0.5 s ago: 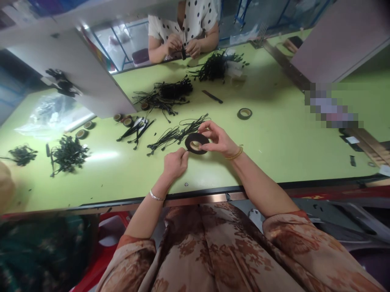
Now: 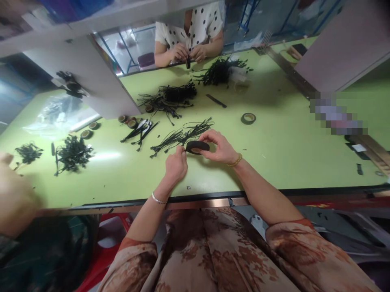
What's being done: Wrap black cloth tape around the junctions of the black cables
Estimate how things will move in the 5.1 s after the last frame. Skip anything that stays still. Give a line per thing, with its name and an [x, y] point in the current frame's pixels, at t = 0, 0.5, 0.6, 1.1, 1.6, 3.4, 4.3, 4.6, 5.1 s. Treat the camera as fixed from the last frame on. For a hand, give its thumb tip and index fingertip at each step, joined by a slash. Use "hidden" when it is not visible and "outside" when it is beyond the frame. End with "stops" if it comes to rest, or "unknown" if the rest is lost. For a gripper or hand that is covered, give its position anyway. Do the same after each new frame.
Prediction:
black cloth tape roll: [198, 148] [195, 152] [195, 152] [195, 154] [200, 153] [195, 155] [193, 156] [197, 151] [197, 147]
thin black cable with connectors: [185, 150] [181, 152] [180, 152] [185, 149] [201, 162] hidden [189, 155] [197, 160] [194, 158]
right hand: [199, 152]/[200, 145] [200, 157]/[195, 150] [200, 158]/[195, 151] [208, 131]/[196, 142] [217, 127]/[195, 145] [195, 159]/[197, 151] [208, 135]/[189, 144] [202, 140]/[194, 140] [201, 149]/[201, 139]

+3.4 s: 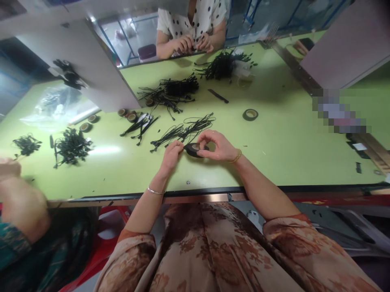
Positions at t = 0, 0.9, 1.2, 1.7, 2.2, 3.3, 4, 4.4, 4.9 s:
black cloth tape roll: [196, 150] [193, 151] [198, 146] [198, 141] [197, 142] [193, 149] [198, 142] [199, 141] [196, 145]
thin black cable with connectors: hidden [190, 150] [197, 155] [195, 153] [185, 145] [184, 143] [199, 155] [192, 151] [184, 144]
right hand: [196, 154]/[198, 146] [209, 130]/[190, 139] [203, 134]/[195, 135] [202, 143]/[202, 133] [201, 150]/[199, 132] [201, 135]/[190, 136] [201, 142]/[201, 135] [204, 145]/[205, 134] [197, 153]/[199, 140]

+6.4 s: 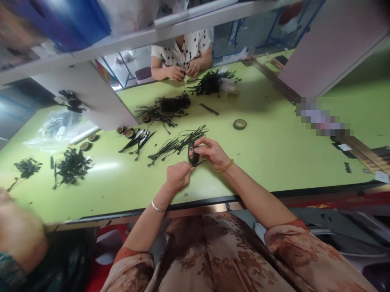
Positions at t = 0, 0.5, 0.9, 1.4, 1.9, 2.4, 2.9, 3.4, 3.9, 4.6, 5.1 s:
thin black cable with connectors: [195, 165] [184, 158] [179, 159] [180, 157] [195, 167] [189, 162] [181, 159] [178, 155] [188, 163] [192, 165] [183, 158]
left hand: [191, 167]/[190, 171] [184, 160]/[185, 163] [181, 154]/[178, 163] [182, 158]/[181, 166] [193, 169]/[190, 173] [188, 163]/[187, 169] [181, 154]/[180, 162] [180, 156]/[180, 159] [185, 165]/[188, 166] [192, 167]/[189, 171] [183, 158]/[184, 162]
right hand: [193, 151]/[196, 146] [194, 158]/[197, 146] [194, 167]/[193, 155] [188, 164]/[186, 155] [191, 150]/[191, 147] [198, 153]/[197, 142] [193, 160]/[195, 151] [192, 168]/[189, 156] [192, 145]/[186, 148] [196, 152]/[196, 142] [196, 156]/[196, 143]

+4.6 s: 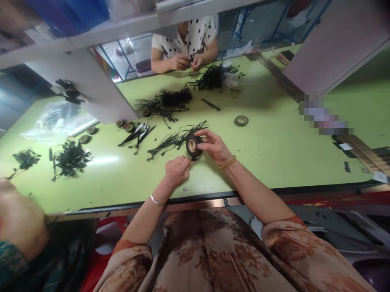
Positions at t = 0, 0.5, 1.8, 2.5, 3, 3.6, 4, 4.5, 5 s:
black cloth tape roll: [194, 147] [192, 147] [192, 149] [189, 151] [188, 158] stops
thin black cable with connectors: [191, 161] [182, 153] [192, 159] [179, 152] [179, 151] [179, 150] [182, 153] [185, 152] [184, 156]
left hand: [191, 162]/[188, 166] [183, 153]/[183, 157] [192, 160]/[190, 165] [181, 155]/[182, 154] unknown
right hand: [196, 147]/[196, 136] [195, 151]/[195, 138] [190, 149]/[189, 141] [192, 153]/[191, 143] [186, 159]/[190, 156] [184, 153]/[187, 151] [188, 155]/[185, 150] [189, 153]/[188, 154] [190, 141]/[185, 148]

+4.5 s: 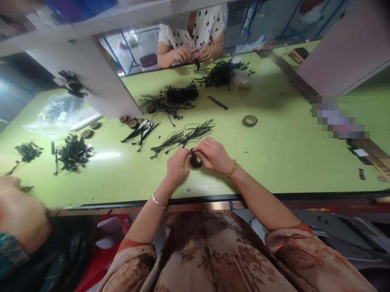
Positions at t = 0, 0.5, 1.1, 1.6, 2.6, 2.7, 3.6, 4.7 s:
black cloth tape roll: [196, 161] [194, 159] [198, 151] [197, 146] [194, 153] [195, 152] [197, 149] [197, 153]
thin black cable with connectors: [190, 152] [189, 155] [199, 161] [189, 156] [181, 156] [183, 157] [198, 161] [183, 156]
left hand: [189, 156]/[191, 157] [189, 157]/[190, 159] [198, 164]/[197, 165] [195, 160]/[190, 158] [184, 148]/[180, 153] unknown
right hand: [195, 152]/[194, 154] [197, 140]/[190, 147] [195, 147]/[196, 143] [199, 148]/[201, 141] [190, 164]/[195, 155] [190, 162]/[195, 154] [195, 149]/[196, 140] [199, 160]/[199, 149]

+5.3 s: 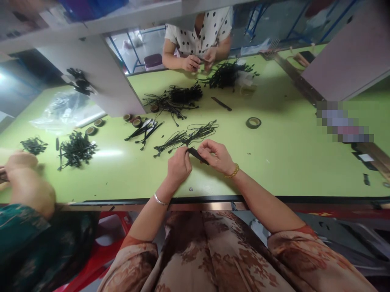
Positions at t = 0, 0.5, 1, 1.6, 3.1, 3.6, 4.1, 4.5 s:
black cloth tape roll: [199, 156] [198, 159] [201, 162] hidden hidden hidden [225, 146] [225, 146]
thin black cable with connectors: [187, 149] [188, 148] [192, 151] [193, 151] [190, 151] [203, 151] [195, 151] [200, 152]
left hand: [188, 154]/[190, 150] [187, 153]/[187, 149] [190, 154]/[190, 150] [193, 153]/[190, 156] [189, 153]/[189, 159] [203, 153]/[202, 161] [195, 147]/[194, 158] [199, 156]/[200, 158]
right hand: [196, 151]/[199, 153] [193, 155]/[191, 154] [193, 152]/[189, 153] [195, 156]/[193, 159] [193, 156]/[192, 157] [200, 150]/[200, 150] [197, 149]/[196, 147] [200, 144]/[207, 152]

